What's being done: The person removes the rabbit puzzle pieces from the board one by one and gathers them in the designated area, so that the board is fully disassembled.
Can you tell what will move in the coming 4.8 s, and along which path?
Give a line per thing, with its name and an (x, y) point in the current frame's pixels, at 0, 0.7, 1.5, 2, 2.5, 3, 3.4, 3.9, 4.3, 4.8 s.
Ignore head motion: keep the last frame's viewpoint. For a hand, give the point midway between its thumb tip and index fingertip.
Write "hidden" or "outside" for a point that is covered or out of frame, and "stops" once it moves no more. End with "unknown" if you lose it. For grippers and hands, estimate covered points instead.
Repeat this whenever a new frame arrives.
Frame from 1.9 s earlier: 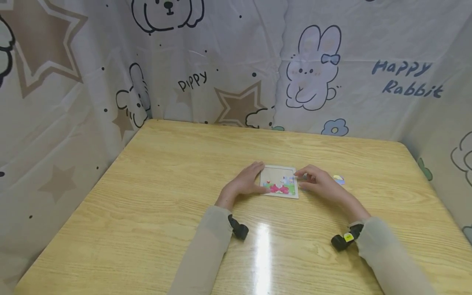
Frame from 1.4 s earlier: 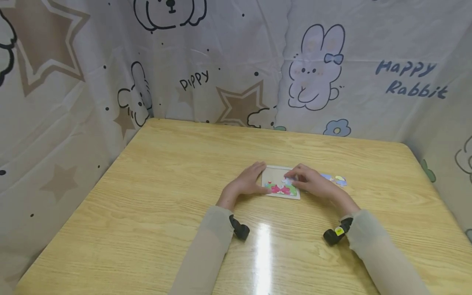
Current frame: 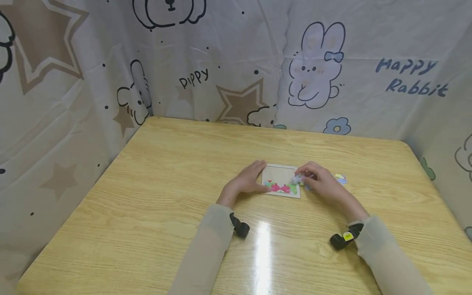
pale blue puzzle piece: (297, 180) (319, 184) (338, 188) (344, 190) stops
right hand: (296, 175) (316, 178) (336, 183) (341, 184) (341, 186) (339, 185) (312, 182) (282, 181) (271, 183) (270, 183)

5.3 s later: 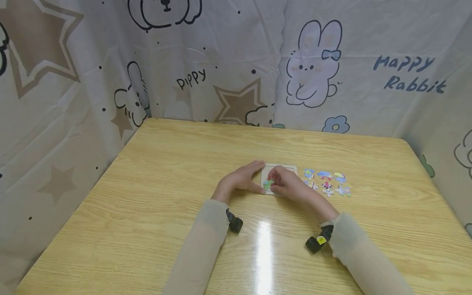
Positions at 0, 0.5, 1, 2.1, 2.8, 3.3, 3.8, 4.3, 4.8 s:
green puzzle piece with orange tab: (268, 185) (270, 185) (284, 189) (310, 199) stops
right hand: (268, 181) (270, 181) (283, 184) (309, 194) (310, 196) (306, 194) (285, 187) (278, 185) (278, 185)

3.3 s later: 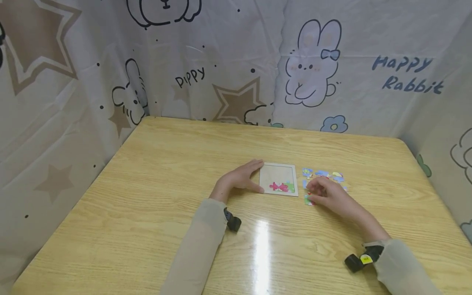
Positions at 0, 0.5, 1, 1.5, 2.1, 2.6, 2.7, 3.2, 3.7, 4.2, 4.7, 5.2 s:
pink-red puzzle piece: (278, 187) (278, 187) (278, 187) (276, 186) (276, 186) (289, 187) (291, 188) (309, 192) (322, 197) (327, 201) stops
right hand: (305, 193) (284, 186) (277, 184) (277, 184) (276, 182) (289, 183) (292, 185) (308, 189) (321, 193) (326, 197) stops

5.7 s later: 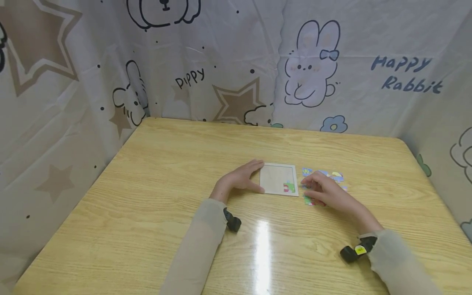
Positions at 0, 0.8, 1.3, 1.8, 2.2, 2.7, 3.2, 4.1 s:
green puzzle piece with pink edge: (290, 188) (288, 187) (285, 186) (294, 187) (310, 189) (326, 193) (339, 198) (348, 200)
right hand: (300, 188) (287, 185) (286, 181) (296, 180) (311, 184) (326, 187) (339, 191) (349, 195)

